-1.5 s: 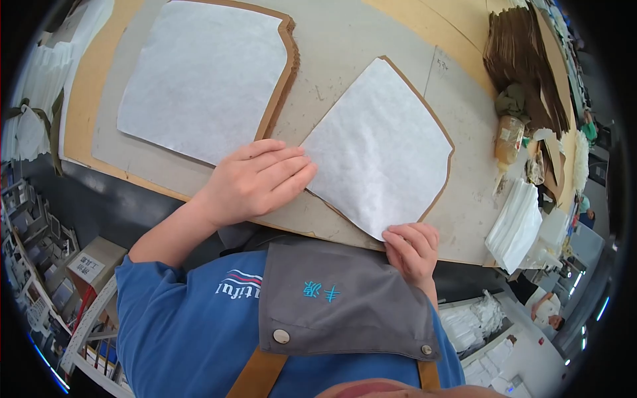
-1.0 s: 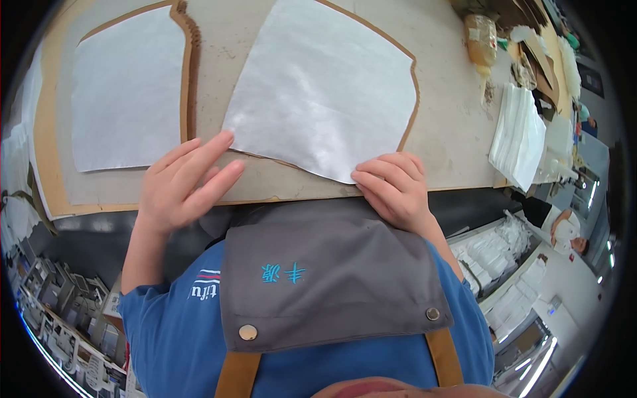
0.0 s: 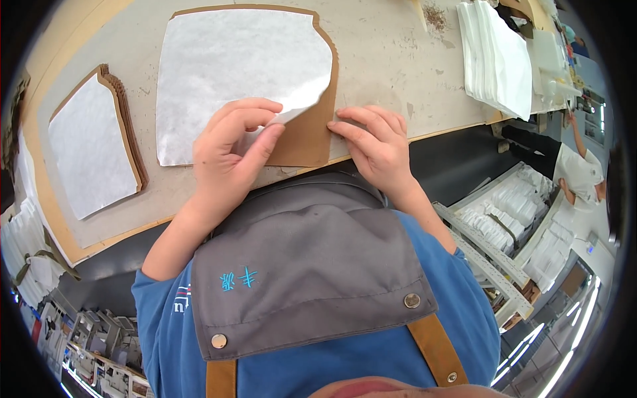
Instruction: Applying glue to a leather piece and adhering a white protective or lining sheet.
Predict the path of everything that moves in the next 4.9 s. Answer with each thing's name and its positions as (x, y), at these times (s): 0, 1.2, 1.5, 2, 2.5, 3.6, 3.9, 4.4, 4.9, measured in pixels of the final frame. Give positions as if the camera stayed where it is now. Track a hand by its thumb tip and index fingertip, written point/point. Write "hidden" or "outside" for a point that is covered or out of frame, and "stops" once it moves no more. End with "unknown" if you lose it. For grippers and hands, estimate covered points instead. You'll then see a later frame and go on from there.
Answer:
left hand: (278, 133)/(276, 125) (224, 182)/(250, 107) (229, 218)/(262, 156) (285, 192)/(292, 136) (299, 157)/(306, 148) (303, 145)/(307, 138) (319, 138)/(323, 128) (320, 142)/(321, 138) (323, 150)/(328, 146)
right hand: (354, 136)/(337, 126) (328, 152)/(319, 145) (328, 152)/(318, 148) (328, 152)/(322, 147) (330, 171)/(335, 157) (337, 150)/(354, 141) (339, 131)/(343, 117) (343, 137)/(346, 127) (348, 149)/(348, 144)

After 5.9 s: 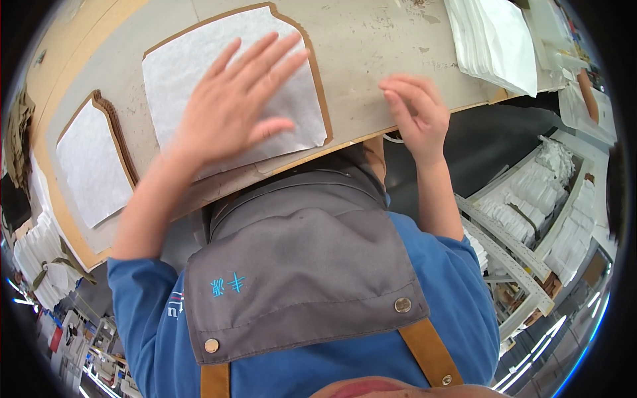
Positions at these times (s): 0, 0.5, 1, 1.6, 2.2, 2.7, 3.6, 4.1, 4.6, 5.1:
right hand: (379, 97)/(381, 90) (379, 86)/(380, 83) (376, 86)/(377, 82) (383, 79)/(383, 76) (389, 72)/(387, 72) (391, 73)/(389, 66) (258, 108)/(289, 42) (250, 70)/(269, 13) (281, 175)/(269, 116) (310, 161)/(295, 114)

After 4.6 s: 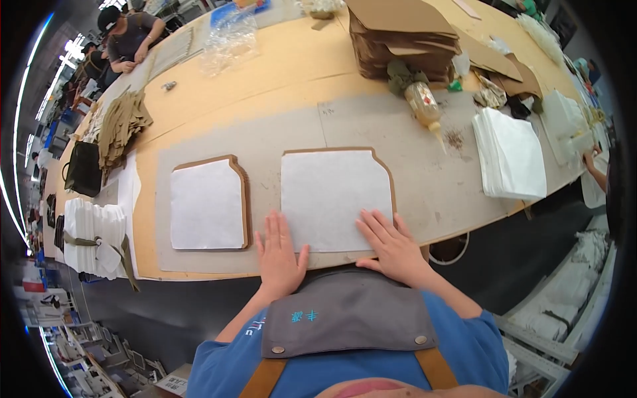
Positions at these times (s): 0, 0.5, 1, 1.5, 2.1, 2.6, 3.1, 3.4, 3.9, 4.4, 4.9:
left hand: (306, 245)/(279, 214) (316, 257)/(298, 224) (298, 186)/(289, 162) (297, 178)/(288, 145) (329, 228)/(341, 193) (283, 174)/(273, 143) (293, 165)/(284, 157) (286, 147)/(288, 146) (294, 151)/(298, 151) (294, 156)/(300, 148) (294, 164)/(297, 154)
right hand: (356, 266)/(358, 223) (376, 262)/(374, 226) (413, 218)/(429, 189) (419, 214)/(428, 191) (392, 226)/(398, 194) (376, 238)/(371, 208) (384, 227)/(389, 189) (380, 199)/(379, 175) (298, 160)/(296, 153) (302, 166)/(300, 159) (308, 178)/(307, 173)

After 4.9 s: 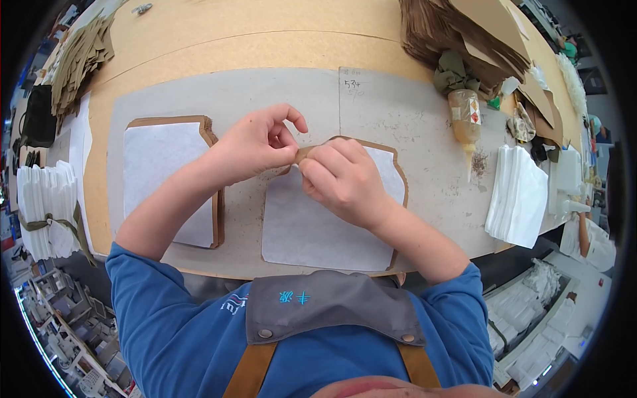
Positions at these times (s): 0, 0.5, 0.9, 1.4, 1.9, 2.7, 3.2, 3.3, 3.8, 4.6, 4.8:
left hand: (293, 151)/(299, 135) (266, 132)/(285, 131) (291, 151)/(283, 138) (283, 134)/(275, 126) (339, 215)/(355, 161) (306, 221)/(317, 168) (292, 186)/(278, 131) (287, 184)/(266, 130) (301, 204)/(286, 155) (293, 200)/(268, 146) (298, 245)/(283, 195)
right hand: (310, 175)/(311, 171) (313, 195)/(304, 186) (326, 183)/(316, 170) (336, 175)/(333, 158) (356, 202)/(368, 158) (352, 209)/(371, 160) (320, 211)/(335, 154) (339, 196)/(365, 145) (359, 191)/(386, 146) (360, 186)/(390, 138) (363, 184)/(393, 136)

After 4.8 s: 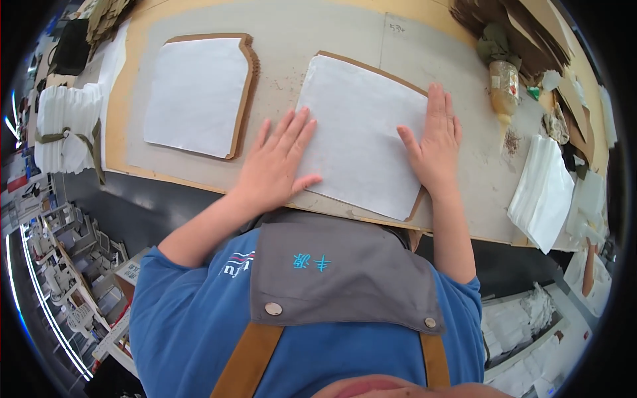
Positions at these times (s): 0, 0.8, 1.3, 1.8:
brown leather piece with white lining sheet: (363, 137) (363, 139) (272, 118) (190, 101)
left hand: (317, 177)/(311, 120) (325, 120)/(316, 112) (205, 120)/(213, 113) (144, 95)/(145, 89)
right hand: (395, 127)/(432, 86) (430, 113)/(452, 86) (347, 129)/(371, 76) (237, 87)/(240, 78)

